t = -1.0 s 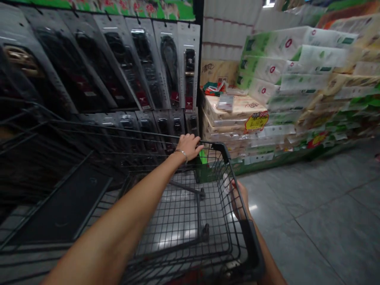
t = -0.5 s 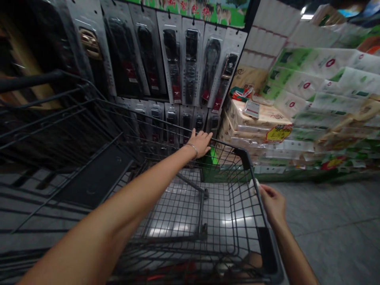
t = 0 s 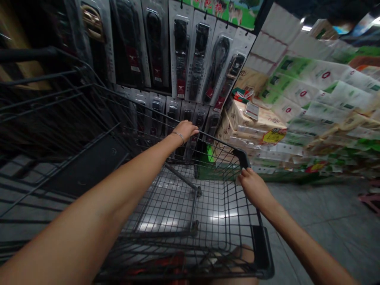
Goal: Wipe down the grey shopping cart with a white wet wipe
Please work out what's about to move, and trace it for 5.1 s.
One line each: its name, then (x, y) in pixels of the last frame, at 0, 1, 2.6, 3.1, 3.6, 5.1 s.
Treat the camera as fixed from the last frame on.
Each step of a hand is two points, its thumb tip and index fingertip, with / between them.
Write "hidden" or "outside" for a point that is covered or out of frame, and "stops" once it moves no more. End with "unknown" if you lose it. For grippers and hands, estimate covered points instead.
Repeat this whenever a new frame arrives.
white wet wipe: (239, 180) (229, 183) hidden (231, 217) (230, 207) (238, 226)
right hand: (242, 181)/(238, 185) (234, 187)/(230, 191) (232, 182)/(231, 186) (234, 214)/(231, 215) (230, 201)/(227, 203) (238, 215)/(235, 218)

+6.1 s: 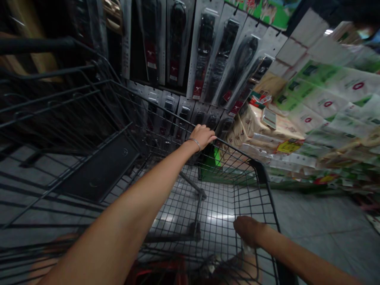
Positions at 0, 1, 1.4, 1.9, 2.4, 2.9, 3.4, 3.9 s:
white wet wipe: hidden hidden hidden (242, 229) (211, 197) (208, 192) (208, 156) (202, 163)
left hand: (217, 138)/(212, 138) outside unknown

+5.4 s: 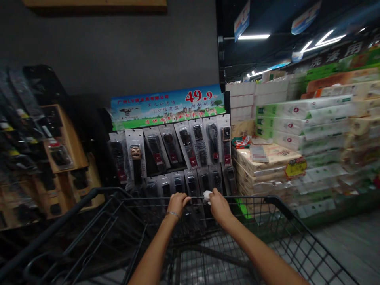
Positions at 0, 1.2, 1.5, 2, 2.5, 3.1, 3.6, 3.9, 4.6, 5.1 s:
white wet wipe: (207, 196) (225, 194) (202, 196) (216, 196) (214, 198) (214, 198) (218, 199) (228, 197) (202, 202) (213, 201)
right hand: (216, 200)/(209, 199) (230, 194)/(225, 195) (206, 197)/(200, 196) (222, 200)/(216, 201) (222, 202)/(214, 200) (221, 203)/(215, 199) (225, 203)/(218, 199) (236, 201)/(229, 200) (208, 202)/(202, 198) (217, 200)/(215, 197)

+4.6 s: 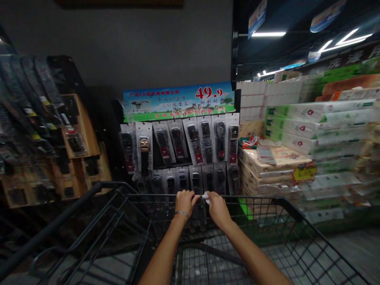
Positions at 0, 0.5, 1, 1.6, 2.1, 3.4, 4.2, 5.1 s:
white wet wipe: (206, 197) (217, 197) (238, 191) (243, 198) (231, 197) (255, 186) (235, 198) (245, 198)
right hand: (212, 198)/(205, 193) (222, 197)/(220, 193) (240, 191)/(241, 189) (248, 199)/(241, 194) (235, 199)/(227, 193) (257, 189)/(257, 192) (239, 201)/(237, 191) (251, 198)/(248, 198)

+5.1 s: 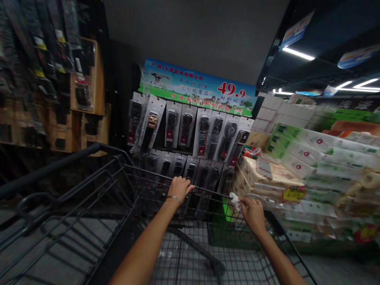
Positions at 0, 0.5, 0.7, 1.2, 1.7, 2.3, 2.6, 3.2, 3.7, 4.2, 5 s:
white wet wipe: (235, 201) (237, 199) (225, 196) (214, 191) (209, 191) (213, 205) (210, 198) (209, 207) (204, 202) (205, 203) (201, 204)
left hand: (194, 186)/(188, 188) (194, 186)/(188, 188) (194, 186)/(188, 188) (194, 186)/(188, 188) (194, 186)/(188, 188) (193, 187)/(189, 188) (189, 195)/(190, 186) stops
right hand: (241, 203)/(238, 201) (245, 204)/(238, 198) (232, 199)/(226, 193) (220, 192)/(215, 189) (209, 198)/(205, 195) (219, 211)/(212, 207) (213, 204)/(207, 199) (215, 215)/(207, 210) (210, 207)/(203, 205) (210, 210)/(202, 209) (205, 209)/(201, 208)

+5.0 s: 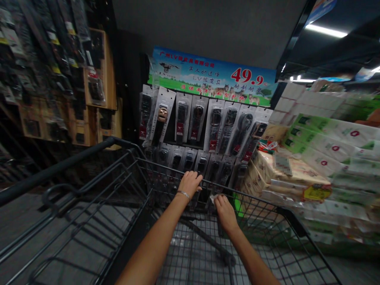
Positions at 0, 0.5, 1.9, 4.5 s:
white wet wipe: (213, 199) (221, 206) (230, 194) (238, 215)
right hand: (217, 203)/(212, 203) (228, 213)/(220, 213) (236, 201)/(229, 197) (237, 212)/(242, 215)

